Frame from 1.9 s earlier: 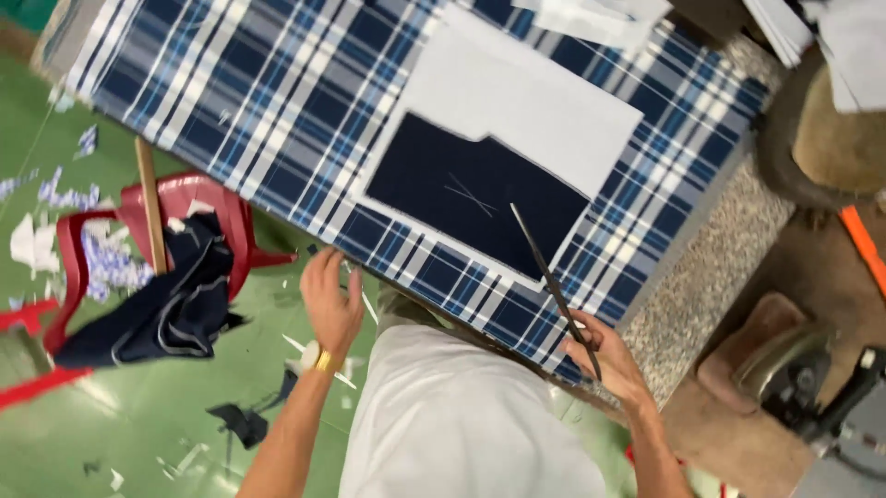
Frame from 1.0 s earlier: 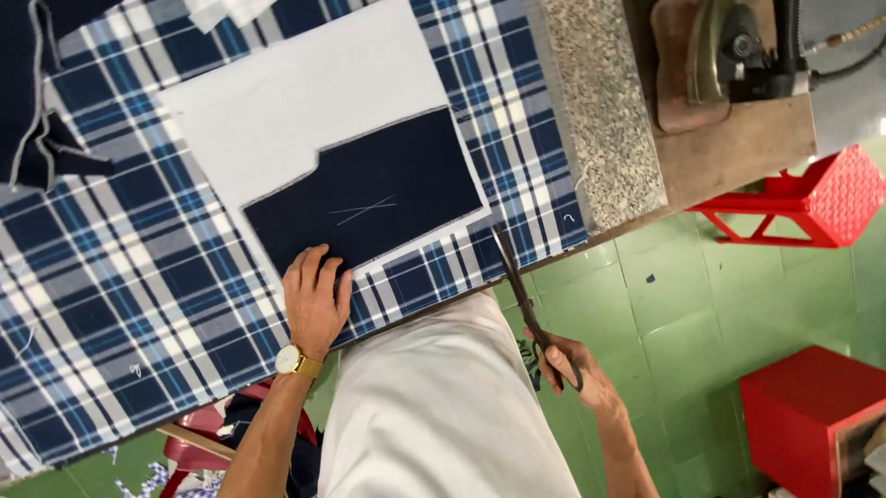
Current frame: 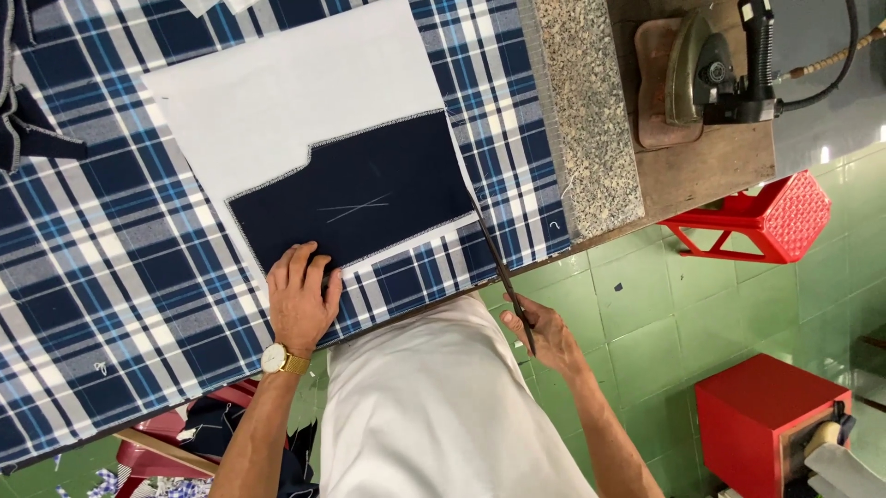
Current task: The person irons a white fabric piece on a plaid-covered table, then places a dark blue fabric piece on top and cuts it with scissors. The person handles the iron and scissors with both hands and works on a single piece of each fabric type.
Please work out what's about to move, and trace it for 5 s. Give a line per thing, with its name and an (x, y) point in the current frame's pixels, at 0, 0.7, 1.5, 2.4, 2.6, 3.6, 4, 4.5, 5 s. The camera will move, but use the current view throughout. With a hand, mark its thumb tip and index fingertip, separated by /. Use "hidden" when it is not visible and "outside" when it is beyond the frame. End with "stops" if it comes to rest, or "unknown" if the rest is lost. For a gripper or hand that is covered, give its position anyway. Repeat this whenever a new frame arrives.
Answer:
large dark tailor's scissors: (504, 277) (496, 264) (483, 241) (474, 224) (474, 220) (465, 195) (551, 207) (615, 236) (598, 183)
thin white fabric trimming: hidden hidden hidden hidden hidden (479, 177) (479, 177) (493, 137) hidden
left hand: (339, 268)/(327, 259) (338, 269)/(326, 260) (337, 271)/(325, 261) (338, 270)/(326, 261) (338, 270)/(326, 261) (338, 270)/(327, 262) (357, 266)/(346, 249) (515, 209)/(506, 183) (498, 212)/(494, 197)
right hand: (505, 315)/(508, 302) (496, 301)/(496, 298) (477, 275)/(478, 284) (469, 257)/(470, 273) (467, 253)/(469, 273) (452, 215)/(456, 244) (528, 237)/(519, 257) (588, 281)/(592, 262) (621, 213)/(599, 205)

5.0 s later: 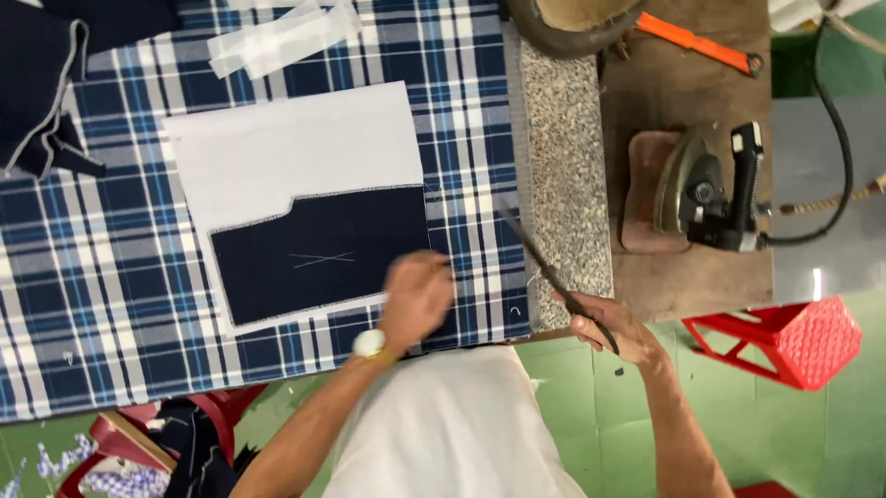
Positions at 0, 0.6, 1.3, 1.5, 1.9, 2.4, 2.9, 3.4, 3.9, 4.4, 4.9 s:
large dark tailor's scissors: (556, 281) (501, 189) (489, 175) (491, 174) (474, 172) (468, 173) (442, 174) (426, 175) (418, 176) (391, 181) (387, 181)
left hand: (453, 289)/(453, 274) (391, 298)/(378, 276) (389, 297)/(376, 274) (388, 296)/(376, 274) (387, 296)/(375, 275) stops
right hand: (571, 316)/(556, 301) (527, 206)/(533, 194) (515, 192)/(514, 181) (523, 192)/(521, 179) (495, 194)/(499, 175) (489, 192)/(495, 174) (465, 196)/(474, 174) (449, 195)/(458, 172) (444, 198)/(454, 178) (417, 202)/(427, 185) (411, 197)/(421, 184)

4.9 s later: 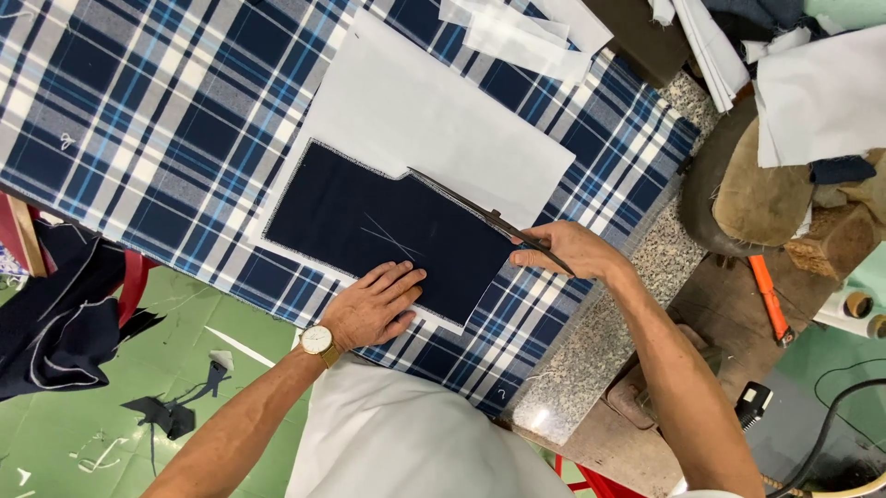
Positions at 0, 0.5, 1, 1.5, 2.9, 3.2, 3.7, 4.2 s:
large dark tailor's scissors: (497, 221) (509, 197) (503, 148) (503, 136) (456, 205) (436, 196) (416, 186) (379, 178)
left hand: (416, 314)/(421, 289) (416, 314)/(421, 290) (416, 312)/(421, 290) (416, 313)/(422, 290) (412, 318)/(418, 294) (411, 319)/(416, 294) (357, 291)/(359, 262) (356, 288)/(359, 260)
right hand: (512, 257)/(518, 244) (536, 230)/(541, 213) (544, 189)/(549, 144) (551, 167)/(540, 119) (468, 242)/(486, 232) (449, 239)/(467, 225) (427, 225)/(447, 214) (384, 227)/(409, 221)

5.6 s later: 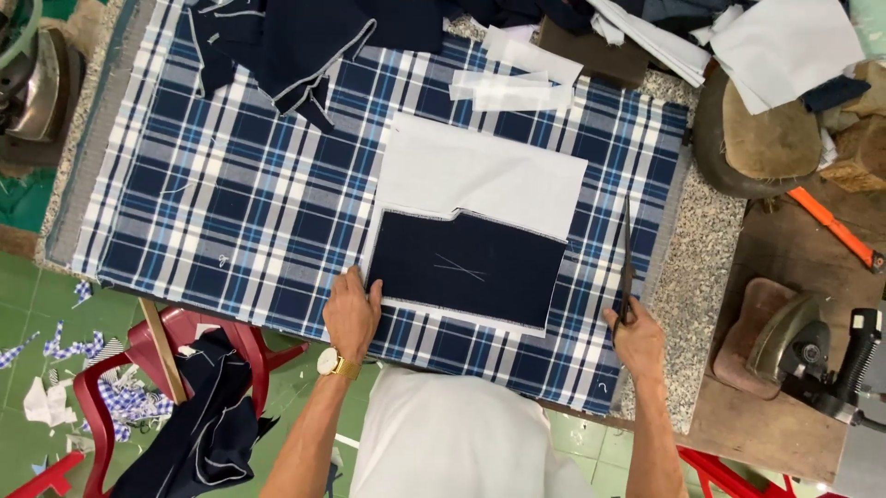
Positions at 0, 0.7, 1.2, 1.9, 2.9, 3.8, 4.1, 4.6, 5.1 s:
navy fabric piece with chalk cross and white backing: (464, 267) (464, 267) (464, 267) (464, 267) (464, 267) (468, 270) (468, 270) (464, 273) (440, 305)
left hand: (381, 285)/(358, 274) (381, 284)/(363, 273) (380, 284)/(371, 275) (385, 283)/(373, 279) (385, 283)/(373, 279) (384, 282)/(375, 279) (386, 281)/(379, 280) (383, 282)/(367, 269) (365, 277)/(354, 260)
right hand: (600, 313)/(625, 304) (593, 323)/(618, 306) (572, 321)/(575, 323) (544, 325)/(550, 332) (545, 322)/(551, 321) (532, 320)/(550, 322) (534, 318)/(545, 319) (536, 324)/(546, 320) (514, 376)/(520, 375)

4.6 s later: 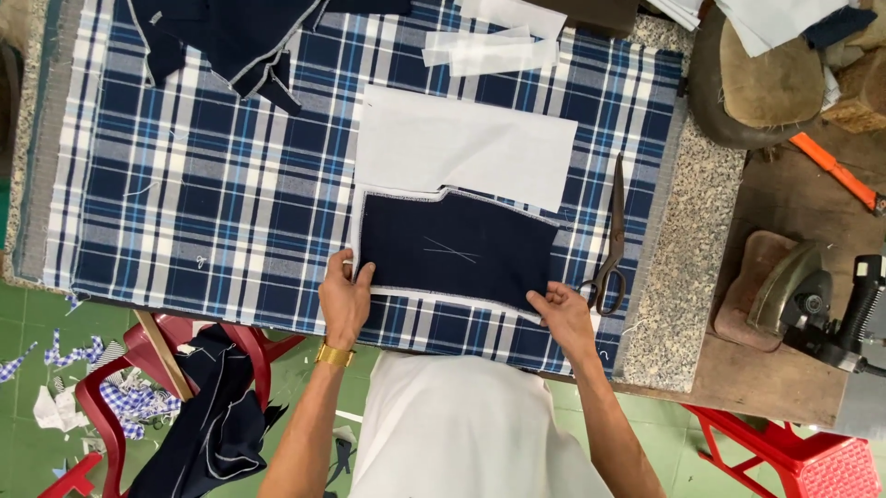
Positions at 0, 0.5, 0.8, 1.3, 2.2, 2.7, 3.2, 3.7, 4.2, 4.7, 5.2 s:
large dark tailor's scissors: (616, 238) (616, 238) (612, 243) (626, 242) (545, 223) (537, 220) (541, 221) (638, 233) (640, 222) stops
navy fabric piece with chalk cross and white backing: (454, 249) (432, 285) (429, 281) (428, 280) (428, 280) (428, 280) (428, 280) (428, 280) (436, 281) (442, 279) (468, 251)
left hand: (369, 268)/(352, 256) (349, 265)/(335, 249) (401, 275)/(379, 255) (419, 283)/(397, 265) (422, 281)/(401, 264) (423, 281)/(402, 263) (422, 281)/(402, 263) (405, 274)/(385, 258) (368, 252)/(351, 245) (364, 262)/(356, 257) (323, 270)/(311, 257)
right hand: (531, 296)/(541, 291) (512, 351)/(518, 349) (584, 301)/(588, 289) (626, 300)/(639, 265) (583, 243)/(577, 220) (575, 243)/(568, 218) (576, 249)/(571, 226) (633, 280)/(649, 254) (609, 277)/(617, 266) (524, 290)/(532, 283) (559, 259)/(583, 239)

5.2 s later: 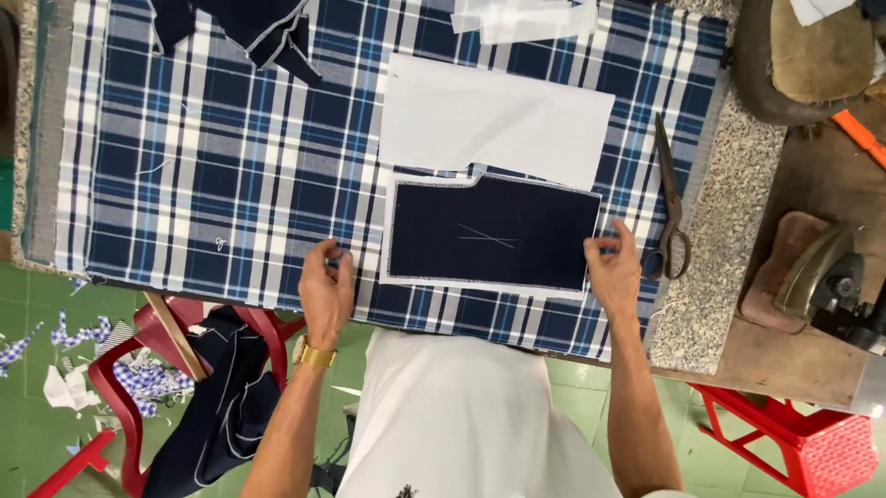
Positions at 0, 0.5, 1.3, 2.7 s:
white fabric sheet: (496, 120) (493, 123) (547, 138) hidden
left hand: (347, 255)/(333, 241) (419, 137)/(395, 129) (521, 139)/(497, 126) (415, 247)/(388, 236)
right hand: (588, 242)/(613, 221) (599, 255)/(601, 245) (591, 262)/(587, 255) (596, 256)/(593, 248)

